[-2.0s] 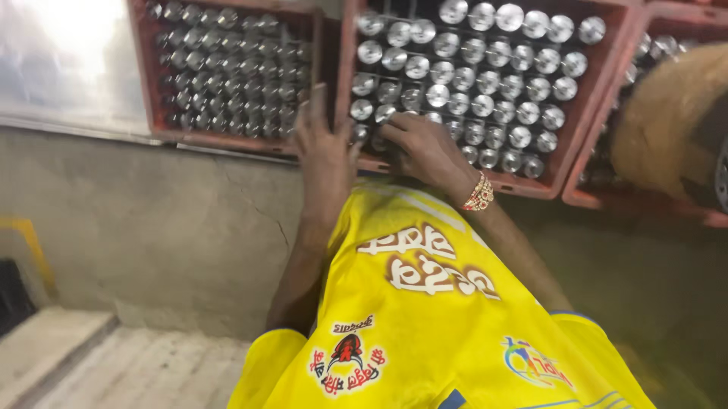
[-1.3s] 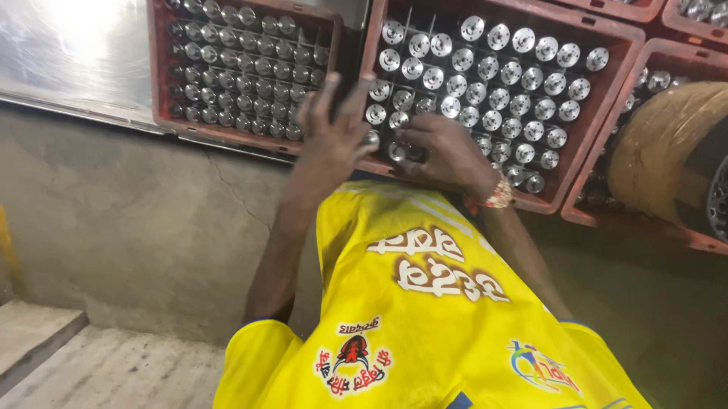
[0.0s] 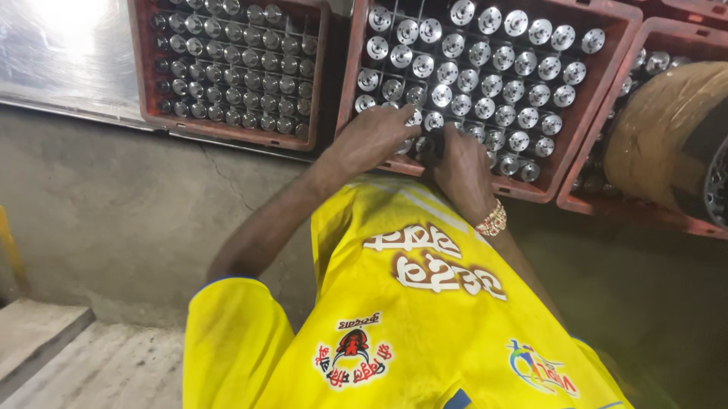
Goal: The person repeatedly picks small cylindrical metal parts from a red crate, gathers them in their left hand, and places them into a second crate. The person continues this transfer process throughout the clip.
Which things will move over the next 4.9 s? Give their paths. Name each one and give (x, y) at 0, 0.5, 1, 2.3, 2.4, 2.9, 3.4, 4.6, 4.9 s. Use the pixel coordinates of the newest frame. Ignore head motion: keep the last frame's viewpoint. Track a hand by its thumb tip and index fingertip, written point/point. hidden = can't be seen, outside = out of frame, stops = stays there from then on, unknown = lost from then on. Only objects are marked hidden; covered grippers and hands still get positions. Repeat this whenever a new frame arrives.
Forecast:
shiny metal cylinder: (429, 145) (445, 156) (436, 153) (427, 147) stops
shiny metal cylinder: hidden hidden hidden (429, 143) (408, 120) (444, 157) hidden hidden hidden
shiny metal cylinder: hidden hidden hidden (512, 175) (551, 193) (476, 164) hidden hidden hidden
left hand: (403, 148)/(411, 136) (371, 160)/(387, 137) (413, 156)/(409, 138) (426, 163)/(438, 126) (426, 149)/(438, 115) (451, 157)/(450, 147) (483, 183)/(490, 160) (486, 174)/(486, 160) (483, 185)/(489, 157)
right hand: (424, 156)/(440, 144) (445, 173)/(466, 152) (430, 163)/(438, 142) (517, 195)/(535, 171) (556, 196)/(568, 166) (463, 177)/(475, 156) (484, 172)/(506, 164) (520, 177)/(535, 166) (529, 183)/(530, 175)

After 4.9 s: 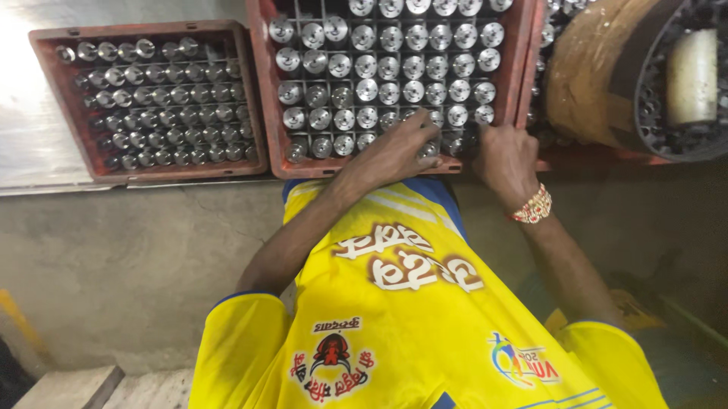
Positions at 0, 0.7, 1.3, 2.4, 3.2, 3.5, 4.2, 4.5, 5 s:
handful of small dark caps: hidden hidden hidden hidden hidden hidden (338, 83) (330, 99) (314, 93)
shiny metal cylinder: (428, 149) (440, 147) (452, 145) hidden hidden hidden hidden hidden hidden
shiny metal cylinder: (475, 141) (519, 165) (483, 151) hidden hidden hidden hidden hidden hidden
left hand: (437, 164)/(437, 136) (450, 159)/(443, 130) (450, 150)/(446, 133) (335, 126)/(332, 120) (336, 129)/(331, 122) (334, 121)/(331, 117) (322, 41)/(357, 15) (315, 49)/(342, 29) (315, 69)/(345, 36)
right hand: (487, 151)/(486, 142) (559, 152)/(529, 136) (477, 160)/(481, 141) outside unknown

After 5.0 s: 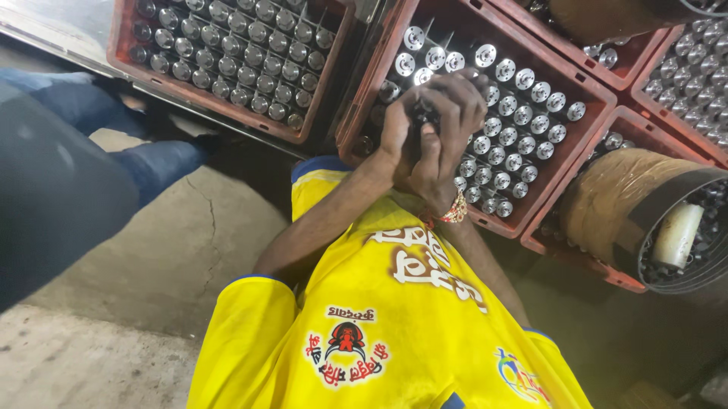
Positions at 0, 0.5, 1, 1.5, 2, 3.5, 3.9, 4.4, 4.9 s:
handful of small dark caps: (422, 114) (429, 122) (406, 120) (406, 116) (409, 105) (412, 102) (412, 106) (409, 106) (407, 109)
left hand: (426, 93)/(469, 83) (421, 88)/(463, 88) (392, 91)/(428, 88) (393, 89)/(429, 84) (397, 77)/(435, 72) (394, 78)/(428, 73) (396, 81)/(433, 76) (393, 80)/(428, 78) (394, 82)/(427, 79)
right hand: (429, 128)/(424, 95) (486, 146)/(465, 113) (504, 116)/(500, 112) (484, 57)/(497, 57) (473, 87)/(484, 79) (445, 119)/(451, 107) (438, 117)/(446, 109) (507, 107)/(515, 103) (505, 102)/(522, 88)

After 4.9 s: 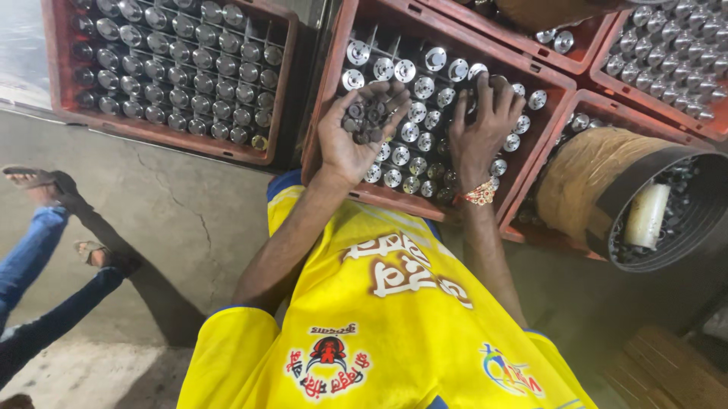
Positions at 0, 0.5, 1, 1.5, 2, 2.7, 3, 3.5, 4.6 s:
handful of small dark caps: (367, 117) (369, 116) (376, 121) (371, 119) (371, 117) (376, 131) (374, 126) (373, 123) (379, 132)
left hand: (350, 91)/(383, 85) (353, 88)/(390, 82) (363, 95)/(400, 90) (359, 92)/(392, 89) (356, 87)/(395, 81) (366, 99)/(407, 94) (363, 96)/(401, 93) (363, 91)/(400, 88) (376, 101)/(418, 97)
right hand: (470, 91)/(485, 75) (457, 99)/(459, 88) (394, 134)/(403, 129) (495, 80)/(509, 83) (458, 106)/(461, 105) (419, 128)/(426, 121) (497, 99)/(509, 98) (505, 108)/(517, 95) (537, 98)/(552, 97)

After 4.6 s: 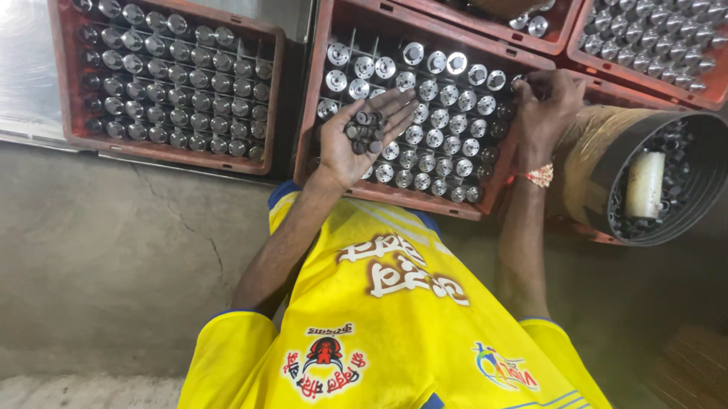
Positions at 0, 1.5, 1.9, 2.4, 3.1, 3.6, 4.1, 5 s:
handful of small dark caps: (365, 130) (281, 142) (304, 134) (302, 103) (304, 108) (316, 106) (296, 109) (303, 91)
left hand: (359, 100)/(399, 93) (258, 120)/(283, 101) (277, 114)/(303, 98) (272, 84)/(298, 66) (274, 92)/(298, 79) (283, 90)/(305, 77) (268, 98)/(288, 83) (270, 77)/(298, 57)
right hand: (520, 86)/(534, 83) (342, 51)/(346, 37) (351, 32)/(350, 27) (353, 54)/(342, 35) (305, 150)/(302, 142) (324, 152)/(323, 144) (362, 76)/(367, 76) (317, 129)/(314, 113)

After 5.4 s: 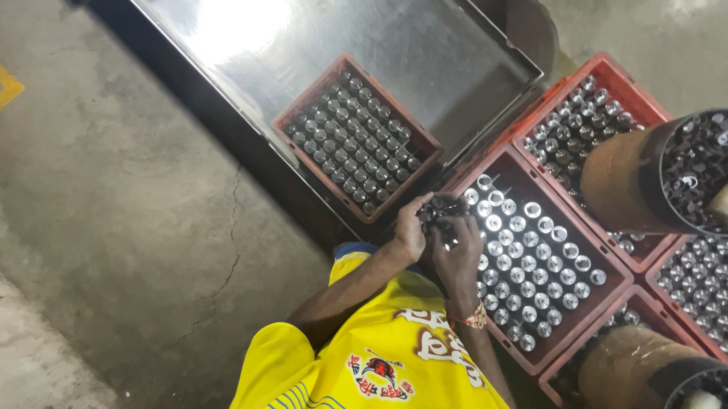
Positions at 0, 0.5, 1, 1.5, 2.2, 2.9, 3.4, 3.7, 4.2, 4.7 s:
left hand: (429, 192)/(450, 195) (429, 196)/(447, 201) (420, 195)/(434, 200) (420, 193)/(437, 197) (426, 191)/(442, 195) (428, 180)/(452, 181) (434, 184)/(456, 188) (429, 188)/(442, 189) (422, 195)/(437, 198) (436, 184)/(450, 189)
right hand: (434, 229)/(440, 221) (434, 234)/(444, 228) (428, 252)/(431, 243) (507, 213)/(514, 217) (497, 224)/(505, 215) (439, 228)/(442, 220) (437, 228)/(445, 223) (432, 238)/(435, 231) (516, 223)/(525, 226) (502, 232)/(514, 220)

